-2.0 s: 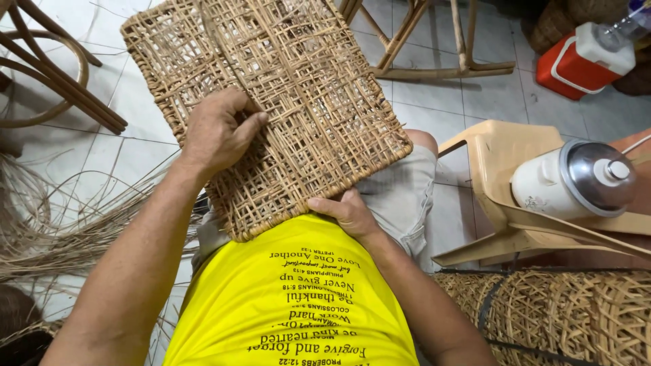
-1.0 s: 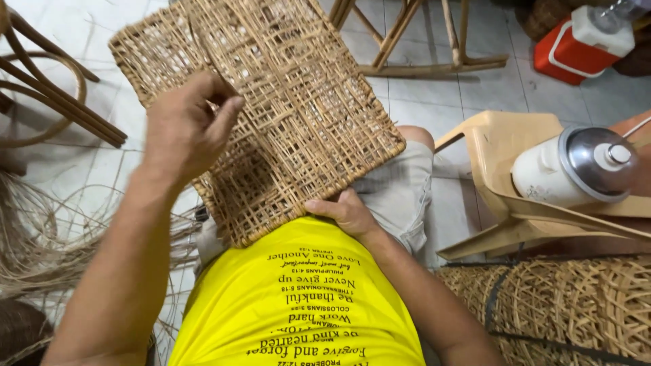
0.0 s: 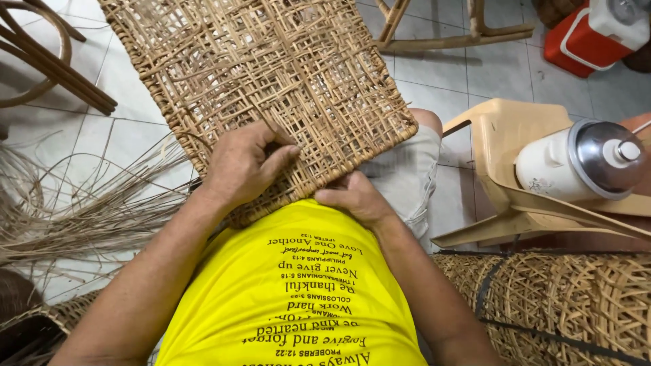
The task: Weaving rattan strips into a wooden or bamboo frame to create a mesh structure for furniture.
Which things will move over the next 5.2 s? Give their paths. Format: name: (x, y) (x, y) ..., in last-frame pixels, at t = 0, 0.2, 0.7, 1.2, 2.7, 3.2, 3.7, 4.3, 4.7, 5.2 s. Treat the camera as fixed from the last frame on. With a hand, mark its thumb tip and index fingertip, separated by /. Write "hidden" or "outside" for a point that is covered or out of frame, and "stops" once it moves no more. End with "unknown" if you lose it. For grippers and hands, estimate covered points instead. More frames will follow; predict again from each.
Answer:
long thin rattan strip: (267, 122) (262, 121) (300, 123) (309, 138) (327, 191) (340, 190) (313, 216) (324, 199) (341, 74) (320, 245)
left hand: (293, 152)/(290, 149) (289, 145)/(289, 148) (297, 101)/(301, 107) outside (292, 147)/(294, 154) (308, 146)/(311, 148) outside/(188, 15) (293, 52)/(293, 63) (326, 59)/(323, 74) (302, 197)/(302, 204)
right hand: (310, 200)/(305, 169) (331, 204)/(321, 199) (311, 154)/(299, 140) (329, 159)/(318, 156) (332, 212)/(338, 230) (338, 199)/(335, 151) (364, 215)/(341, 212) (314, 110)/(308, 89) (355, 80)/(340, 88) (341, 214)/(329, 201)

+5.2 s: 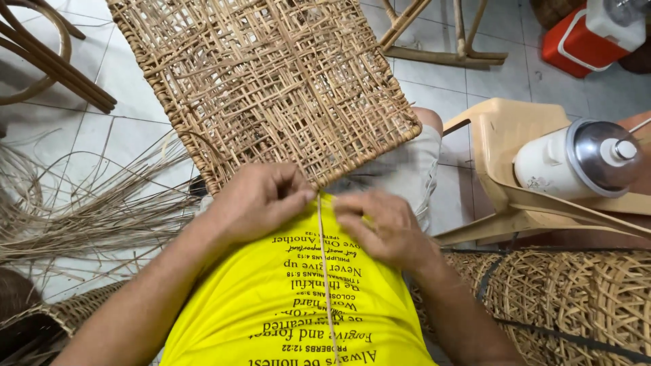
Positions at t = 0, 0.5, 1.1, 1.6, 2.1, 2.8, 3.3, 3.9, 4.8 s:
square woven rattan panel: (262, 76) (262, 76) (261, 76) (255, 79) (249, 78) (253, 77) (252, 75) (257, 75) (258, 77)
long thin rattan strip: (323, 244) (327, 249) (329, 250) (347, 261) (349, 265) (353, 276) (367, 303) (351, 287) (337, 274)
left hand: (306, 197)/(305, 203) (295, 199)/(294, 199) (287, 179)/(288, 175) (300, 180)/(303, 169) (298, 187)/(302, 171) (296, 192)/(303, 179) (303, 188)/(309, 176) (305, 191)/(307, 177) (305, 198)/(309, 173)
right hand: (344, 213)/(332, 200) (340, 224)/(325, 214) (365, 213)/(351, 208) (368, 192)/(354, 189) (365, 191)/(351, 190) (341, 201)/(331, 196) (345, 212)/(329, 206) (349, 214)/(334, 204) (342, 209)/(329, 197)

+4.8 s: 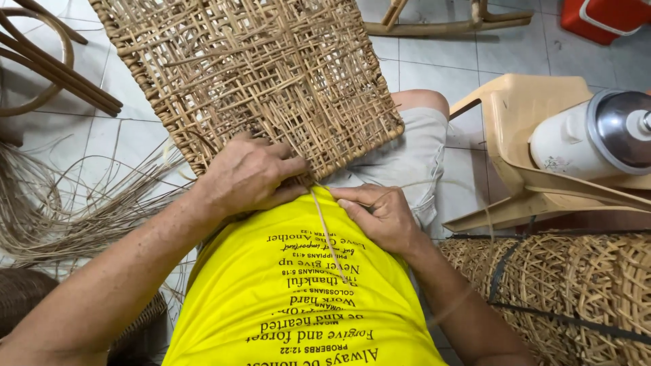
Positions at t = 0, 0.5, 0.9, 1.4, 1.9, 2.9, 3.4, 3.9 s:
square woven rattan panel: (246, 71) (241, 65) (231, 59) (225, 59) (222, 56) (225, 53) (240, 66) (221, 66)
long thin rattan strip: (340, 269) (361, 252) (364, 258) (347, 286) (375, 260) (401, 258) (416, 288) (418, 283)
left hand: (304, 194)/(307, 168) (307, 190)/(293, 170) (307, 188)/(294, 168) (295, 179)/(277, 162) (306, 168)/(283, 161) (338, 182)/(309, 166) (318, 180)/(297, 159) (317, 185)/(296, 162)
right hand: (343, 203)/(329, 191) (334, 185)/(322, 176) (333, 174)/(319, 166) (309, 165)/(296, 156) (317, 134)/(305, 128) (351, 140)/(344, 134) (338, 182)/(324, 178) (334, 194)/(324, 193)

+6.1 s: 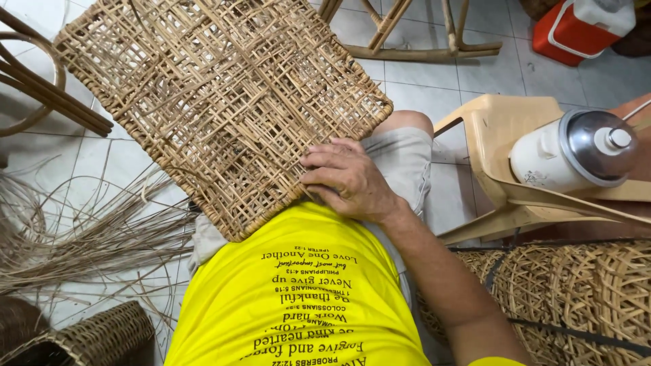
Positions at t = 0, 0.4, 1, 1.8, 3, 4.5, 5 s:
square woven rattan panel: (224, 89) (223, 87) (227, 90) (255, 93) (238, 93) (201, 86) (208, 89)
long thin rattan strip: hidden (204, 151) (157, 139) (180, 131) (200, 133) (280, 157) (371, 232)
right hand: (306, 189)/(301, 183) (306, 191)/(300, 182) (305, 192)/(297, 182) (324, 191)/(330, 180) (302, 183)/(303, 194) (303, 172)/(302, 178) (305, 159)/(290, 176)

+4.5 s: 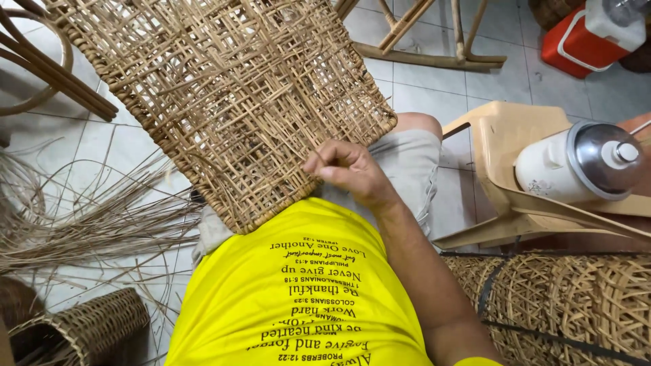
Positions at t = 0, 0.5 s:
long thin rattan strip: (295, 153) (382, 232)
left hand: (83, 43)/(100, 26) (316, 166)/(321, 161)
right hand: (317, 169)/(315, 175) (320, 156)/(303, 172)

